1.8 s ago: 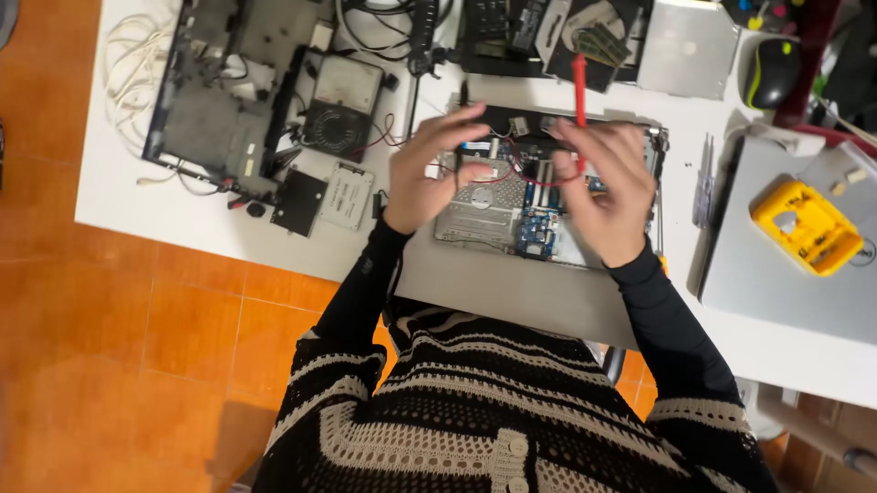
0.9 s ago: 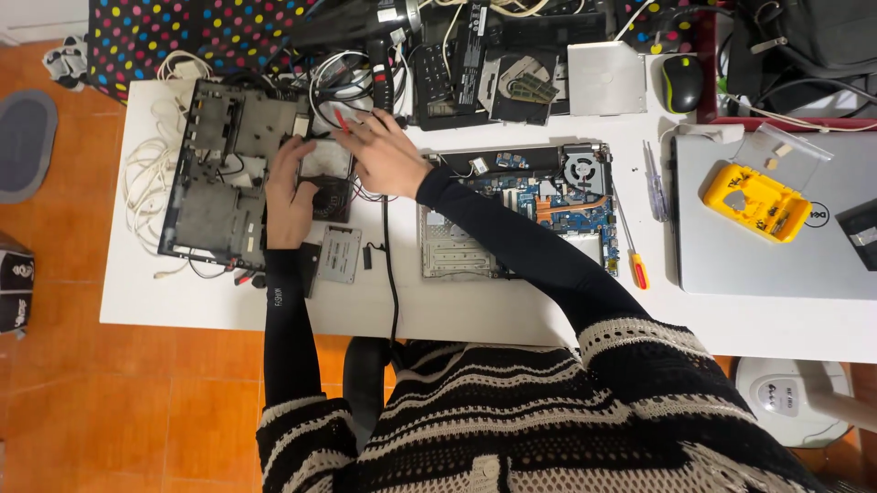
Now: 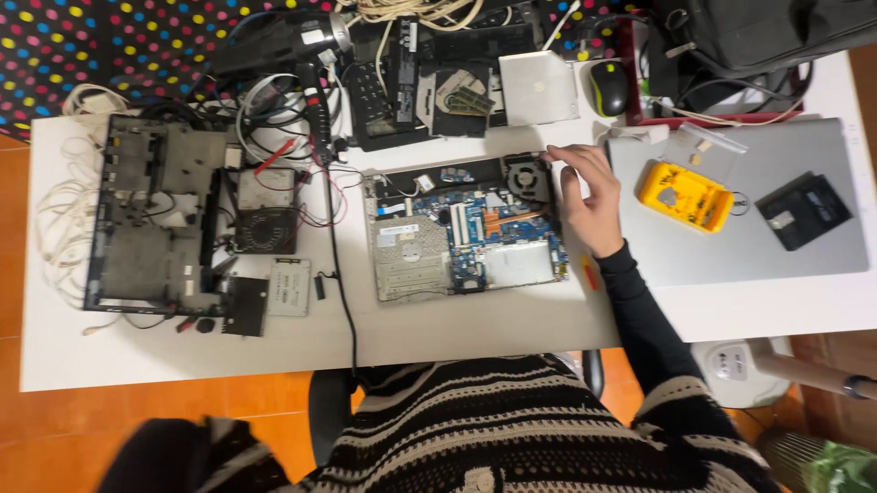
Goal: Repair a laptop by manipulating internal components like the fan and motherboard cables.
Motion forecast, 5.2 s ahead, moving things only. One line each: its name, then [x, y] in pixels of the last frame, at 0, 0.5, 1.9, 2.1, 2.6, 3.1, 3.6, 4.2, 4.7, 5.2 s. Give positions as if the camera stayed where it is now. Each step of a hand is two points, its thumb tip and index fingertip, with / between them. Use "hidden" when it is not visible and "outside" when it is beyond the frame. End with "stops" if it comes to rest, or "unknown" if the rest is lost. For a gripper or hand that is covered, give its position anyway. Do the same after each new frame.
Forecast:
left hand: [245, 279]/[249, 275] [292, 303]/[284, 298] [318, 190]/[308, 177] [335, 200]/[313, 182] [332, 200]/[329, 194] [334, 197]/[325, 184] [342, 194]/[336, 183] [347, 195]/[343, 182] stops
right hand: [571, 173]/[552, 150] [544, 178]/[528, 154] [576, 202]/[561, 179] [578, 203]/[562, 178] [577, 199]/[561, 179] [579, 197]/[563, 176] [591, 188]/[576, 166] [582, 192]/[566, 172] stops

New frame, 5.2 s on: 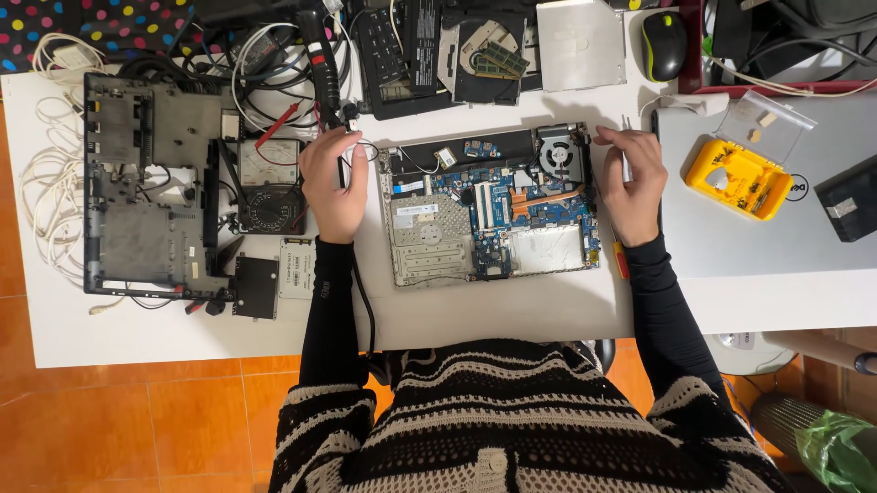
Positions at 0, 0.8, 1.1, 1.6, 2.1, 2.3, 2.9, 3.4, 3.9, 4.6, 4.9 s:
left hand: [360, 149]/[356, 137] [410, 159]/[401, 133] [462, 158]/[464, 130] [467, 159]/[468, 141] [464, 154]/[462, 137] [460, 157]/[459, 142] [464, 160]/[462, 137] [427, 150]/[422, 125] [427, 174]/[428, 153] [431, 167]/[427, 156] [431, 172]/[429, 161]
right hand: [616, 152]/[599, 132] [613, 151]/[599, 128] [611, 152]/[595, 129] [605, 159]/[590, 135] stops

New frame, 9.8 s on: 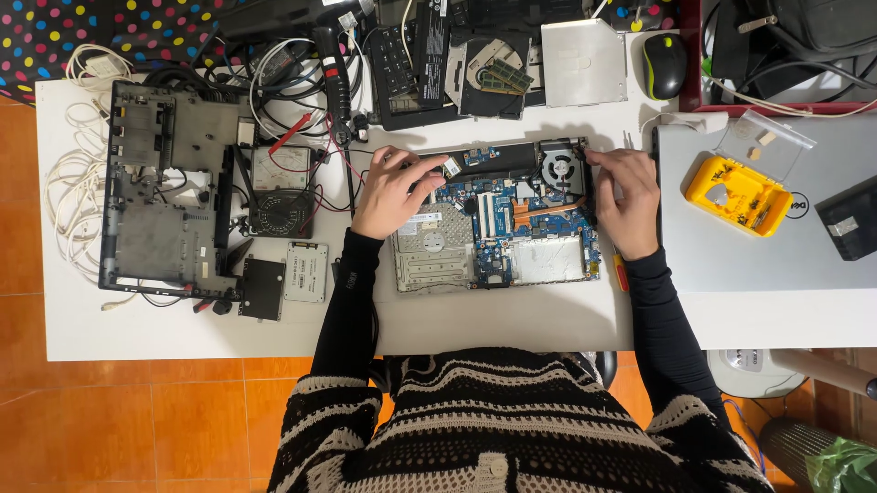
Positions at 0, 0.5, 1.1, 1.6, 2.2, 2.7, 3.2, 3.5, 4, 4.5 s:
small blue circuit board: [478, 156] [478, 156] [473, 150] [458, 134] [453, 133] [450, 132] [452, 133] [453, 134] [463, 127] [463, 127]
left hand: [442, 184]/[444, 160] [459, 165]/[454, 148] [465, 160]/[456, 146] [452, 144]/[443, 136] [448, 143]/[439, 131] [445, 143]/[438, 128] [446, 141]/[440, 130] [447, 143]/[441, 131] [439, 121]/[432, 107] [745, 432]/[810, 427]
right hand: [606, 172]/[591, 155] [608, 169]/[592, 151] [609, 171]/[595, 151] [608, 174]/[594, 153] [607, 174]/[593, 153] [607, 175]/[593, 154] [607, 175]/[592, 155] [606, 175]/[592, 156] [608, 176]/[594, 156] [409, 282]/[387, 278]

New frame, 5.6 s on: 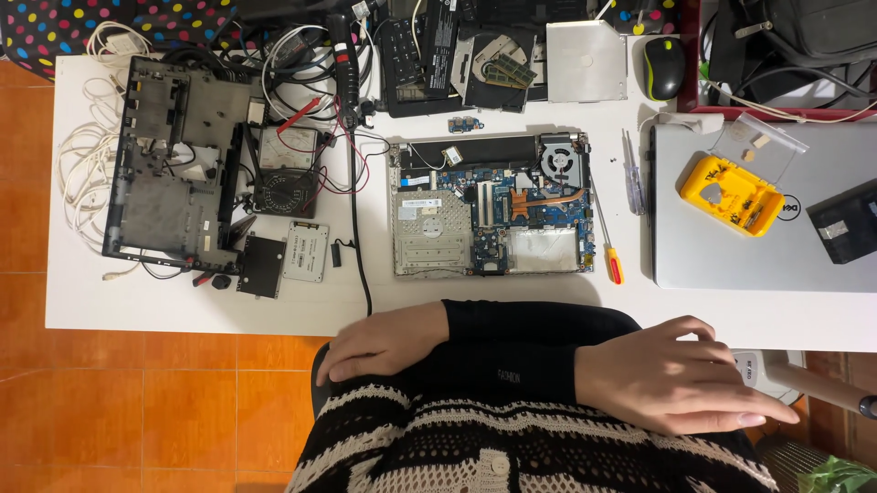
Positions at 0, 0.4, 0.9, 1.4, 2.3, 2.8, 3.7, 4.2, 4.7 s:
yellow and red screwdriver: [611, 260] [611, 260] [611, 260] [611, 260] [611, 260] [620, 250] [610, 161] [545, 94] [559, 99]
left hand: [750, 426]/[782, 415] [751, 425]/[781, 415] [757, 424]/[791, 408] [567, 288]/[574, 273] [429, 163]/[426, 157] [414, 148]/[418, 129] [456, 196]/[444, 161] [441, 205]/[430, 164] [443, 209]/[433, 157]
right hand: [337, 376]/[323, 387] [338, 378]/[322, 389] [339, 374]/[337, 390] [482, 268]/[460, 261] [632, 241]/[630, 226] [627, 268]/[637, 255] [625, 169]/[649, 145] [603, 104]/[615, 70] [605, 99]/[608, 79]

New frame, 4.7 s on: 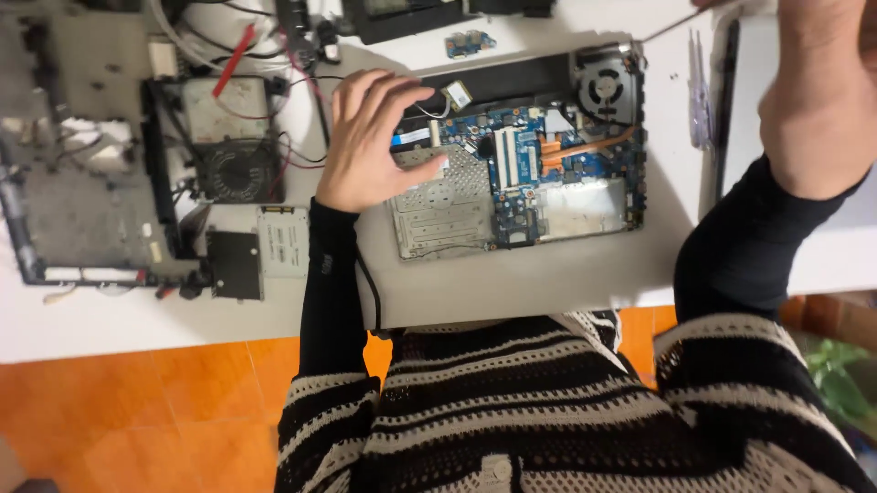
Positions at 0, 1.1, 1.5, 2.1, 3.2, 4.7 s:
yellow and red screwdriver: [678, 23] [607, 56] [502, 42] [495, 45] stops
left hand: [440, 160]/[423, 90] [450, 151]/[444, 108] [450, 149]/[443, 117] stops
right hand: [733, 9]/outside [609, 50]/[624, 9] [489, 70]/[499, 18] [473, 71]/[488, 21] [472, 79]/[474, 23] [476, 77]/[481, 29]

